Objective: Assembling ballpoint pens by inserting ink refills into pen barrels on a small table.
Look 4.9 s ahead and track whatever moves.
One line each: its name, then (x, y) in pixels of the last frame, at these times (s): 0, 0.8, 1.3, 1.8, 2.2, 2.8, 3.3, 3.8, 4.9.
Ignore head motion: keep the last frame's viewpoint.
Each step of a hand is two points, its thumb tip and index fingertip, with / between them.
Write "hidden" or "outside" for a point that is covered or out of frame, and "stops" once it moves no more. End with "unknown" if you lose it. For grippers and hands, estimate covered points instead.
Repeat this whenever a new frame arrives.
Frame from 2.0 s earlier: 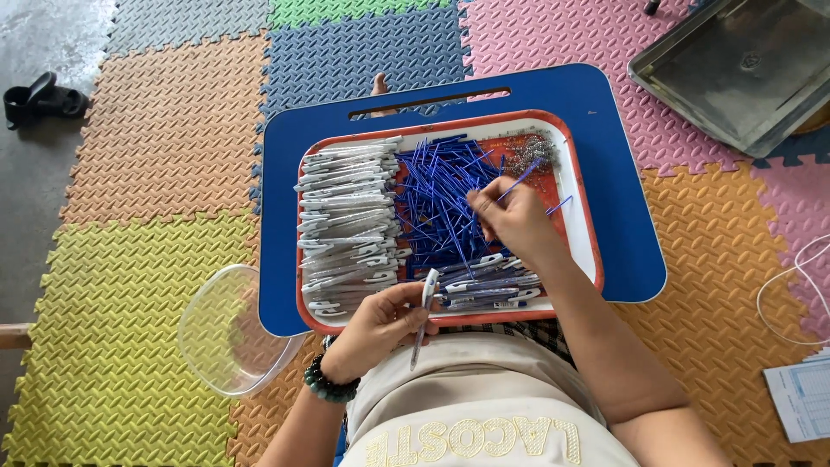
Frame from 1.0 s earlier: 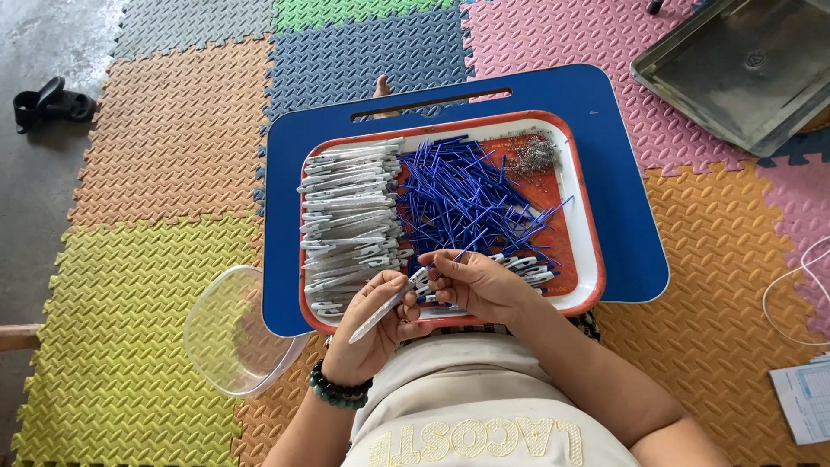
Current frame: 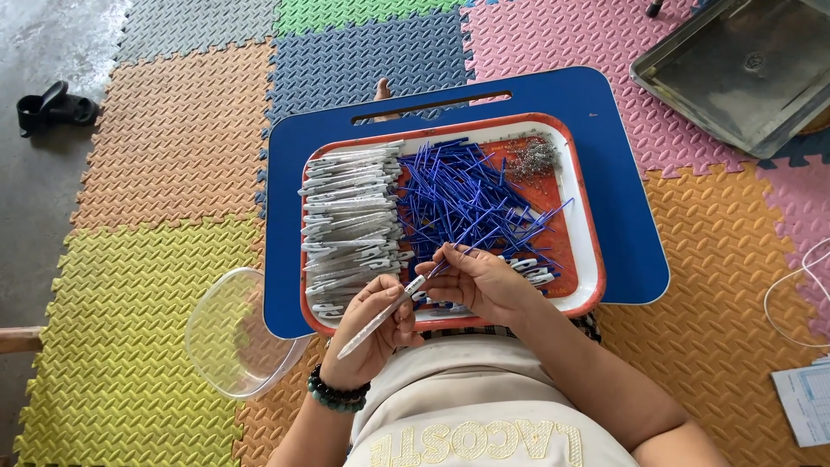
white and clear pen barrel: (381, 318) (329, 215) (346, 206) hidden hidden hidden hidden hidden hidden
white and clear pen barrel: hidden hidden hidden hidden (477, 282) (417, 271) (433, 298) (435, 295) (429, 300)
blue ink refill: (476, 244) (592, 144) hidden hidden hidden hidden hidden hidden hidden
blue ink refill: (438, 266) (603, 151) (546, 172) (551, 189) (558, 221) (535, 234) (487, 280) (489, 288) hidden
left hand: (391, 288)/(396, 292) (317, 214)/(313, 197) (324, 206)/(320, 201) (452, 289)/(454, 284) (454, 297)/(448, 285) (389, 241)/(396, 225) (417, 272)/(429, 247) (422, 274)/(429, 246) (419, 276)/(423, 249)
right hand: (452, 245)/(439, 258) (581, 139)/(567, 148) (516, 174)/(523, 180) (538, 185)/(512, 208) (524, 221)/(513, 216) (491, 246)/(496, 235) (445, 285)/(456, 280) (441, 290)/(448, 288) (448, 228)/(466, 181)

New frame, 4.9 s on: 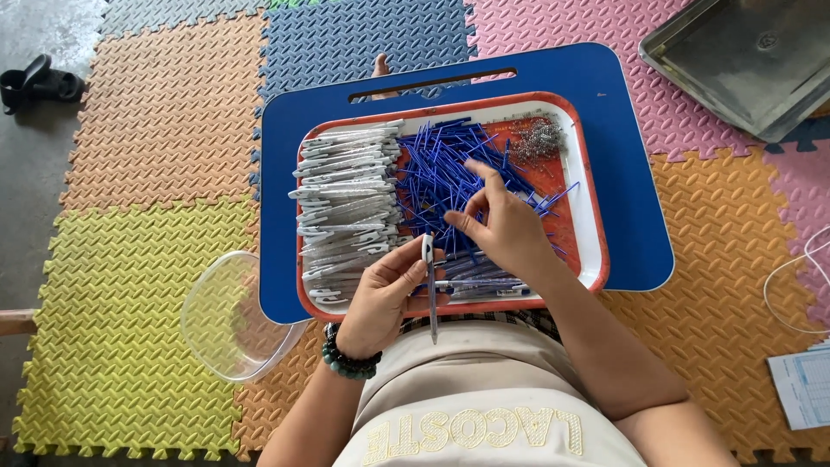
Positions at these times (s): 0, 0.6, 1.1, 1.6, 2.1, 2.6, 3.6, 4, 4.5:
white and clear pen barrel: (431, 288) (429, 307) (414, 295) (393, 307) (346, 192) (355, 181) hidden hidden hidden
white and clear pen barrel: hidden hidden hidden hidden hidden hidden (467, 282) (450, 262) (429, 283)
blue ink refill: hidden hidden hidden (445, 236) (541, 179) (588, 140) (595, 155) (558, 192) (487, 248)
left hand: (421, 264)/(425, 237) (428, 280)/(436, 257) (409, 263)/(422, 246) (399, 268)/(415, 262) (313, 177)/(301, 179) (313, 172)/(313, 175) (430, 288)/(439, 271) (435, 262)/(434, 250) (416, 252)/(416, 215)
right hand: (452, 215)/(471, 166) (477, 177)/(464, 179) (441, 239)/(427, 252) (458, 223)/(445, 226) (548, 170)/(528, 171) (580, 135)/(565, 134) (569, 156)/(564, 159) (517, 202)/(518, 199) (444, 266)/(448, 254)

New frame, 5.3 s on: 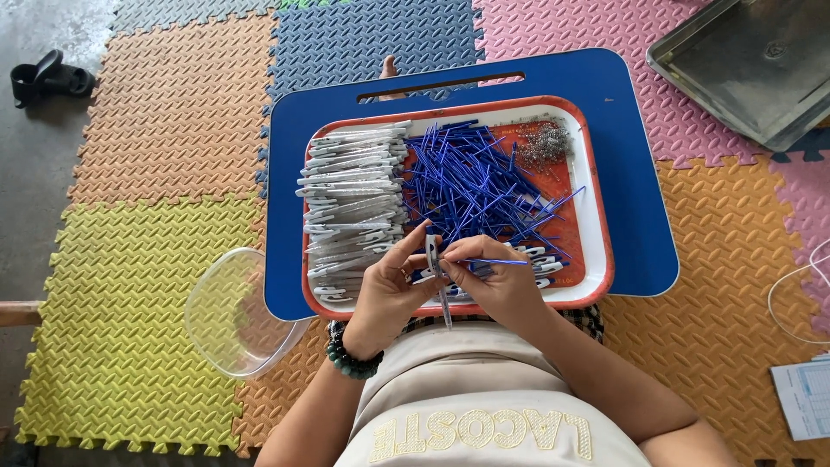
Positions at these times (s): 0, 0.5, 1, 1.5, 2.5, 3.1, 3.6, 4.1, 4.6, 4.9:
white and clear pen barrel: (438, 280) (439, 278) (438, 281) (443, 300) (421, 301) (388, 248) (379, 266) (320, 250) hidden hidden
blue ink refill: (488, 262) (487, 275) (496, 235) hidden hidden hidden hidden hidden hidden hidden
blue ink refill: hidden hidden hidden hidden hidden hidden (451, 242) (470, 231) (612, 141) (591, 138)
left hand: (445, 284)/(424, 222) (447, 281)/(421, 221) (442, 277)/(419, 226) (449, 302)/(445, 259) (425, 274)/(435, 263) (408, 277)/(418, 252) (402, 266)/(409, 249) (346, 250)/(351, 237) (327, 203)/(332, 197) (327, 207)/(339, 198)
right hand: (442, 267)/(445, 262) (444, 271)/(447, 268) (453, 256)/(466, 203) (447, 238)/(450, 250) (445, 244)/(423, 255) (439, 262)/(422, 252) (457, 235)/(442, 227) (488, 219)/(473, 219) (603, 134)/(607, 132) (585, 132)/(582, 134)

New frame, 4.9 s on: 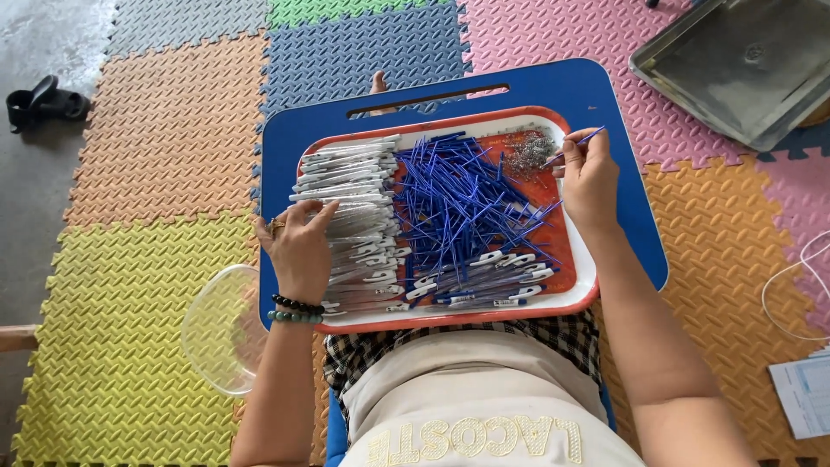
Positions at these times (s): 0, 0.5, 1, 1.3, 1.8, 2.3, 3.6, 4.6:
white and clear pen barrel: hidden (450, 282) (434, 277) (378, 258) (390, 294) (423, 301) (426, 298) (414, 321)
blue ink refill: (577, 144) (607, 151) (544, 196) (489, 226) (454, 200) (469, 255) (476, 311) (482, 202)
left hand: (319, 220)/(330, 210) (423, 298)/(417, 286) (411, 289)/(408, 272) (356, 256)/(359, 242) (379, 274)/(376, 241) (411, 283)/(417, 250) (422, 294)/(416, 253) (416, 306)/(421, 271)
right hand: (571, 138)/(569, 140) (612, 150)/(586, 154) (534, 197)/(534, 202) (469, 241)/(470, 235) (444, 212)/(442, 209) (437, 274)/(445, 267) (429, 292)/(435, 292) (452, 216)/(457, 215)

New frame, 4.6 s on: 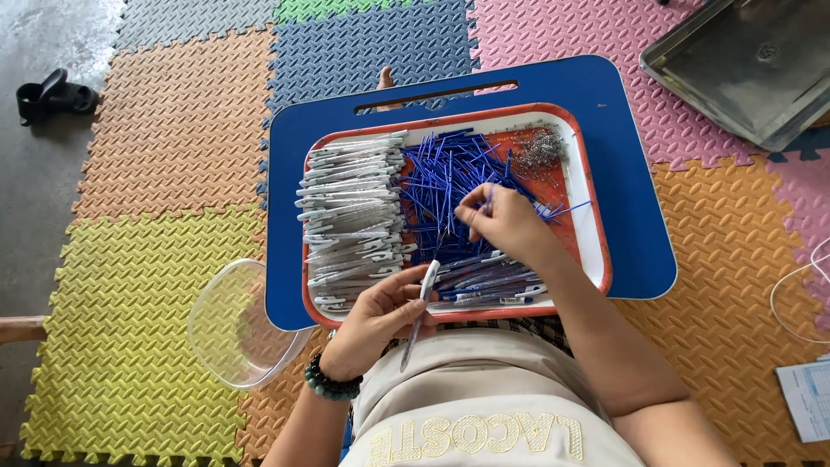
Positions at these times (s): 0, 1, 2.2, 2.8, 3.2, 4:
white and clear pen barrel: (419, 315) (404, 324) hidden hidden hidden hidden
white and clear pen barrel: hidden hidden hidden (490, 255) (458, 230) (273, 186)
blue ink refill: hidden (440, 268) (586, 130) (606, 131) (617, 173) (588, 141)
red and white tray of pen parts: (454, 215) (454, 215) (454, 215) (449, 216) (454, 212) (432, 195)
small blue lap table: (624, 188) (624, 188) (624, 188) (624, 188) (624, 188) (572, 58)
left hand: (421, 300)/(426, 266) (409, 288)/(424, 286) (354, 251)/(351, 242) (488, 261)/(491, 247) (457, 232)/(465, 224) (270, 175)/(280, 193)
right hand: (459, 211)/(464, 210) (455, 244)/(427, 246) (561, 145)/(562, 137) (580, 135)/(577, 141) (593, 176)/(592, 186) (569, 142)/(570, 150)

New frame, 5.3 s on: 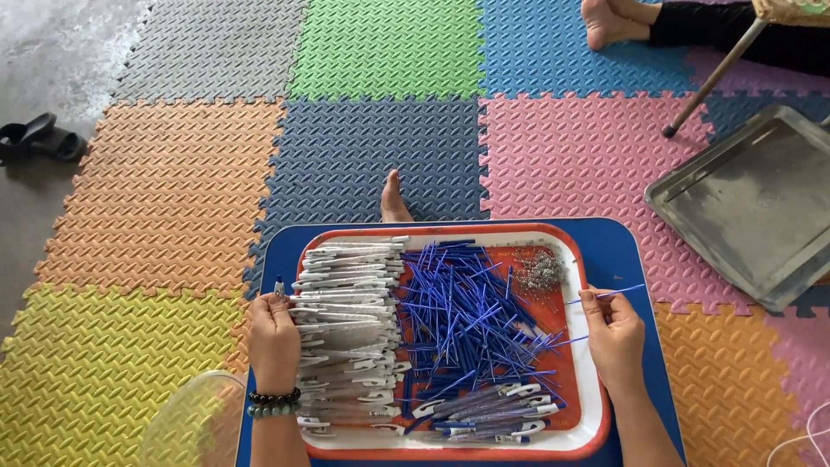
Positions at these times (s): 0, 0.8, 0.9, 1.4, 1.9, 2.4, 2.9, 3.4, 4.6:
white and clear pen barrel: (279, 296) (457, 351) (459, 357) (457, 373) (456, 380) (454, 389) (450, 421) (432, 429) (337, 336)
blue ink refill: (606, 293) (526, 330) (513, 338) (507, 364) (509, 372) (522, 355) (526, 315) (541, 305) (587, 315)
small blue lap table: (626, 275) (627, 359) stops
left hand: (275, 302)/(282, 302) (456, 349)/(458, 316) (459, 358)/(459, 322) (458, 375)/(456, 336) (456, 383)/(451, 343) (453, 389)/(454, 352) (453, 421)/(464, 382) (436, 426)/(446, 368) (350, 353)/(350, 327)
right hand: (584, 297)/(583, 296) (495, 341)/(499, 328) (481, 350)/(487, 336) (471, 372)/(477, 356) (462, 377)/(475, 364) (483, 367)/(475, 342) (486, 315)/(475, 319) (500, 303)/(498, 307) (541, 302)/(540, 298)

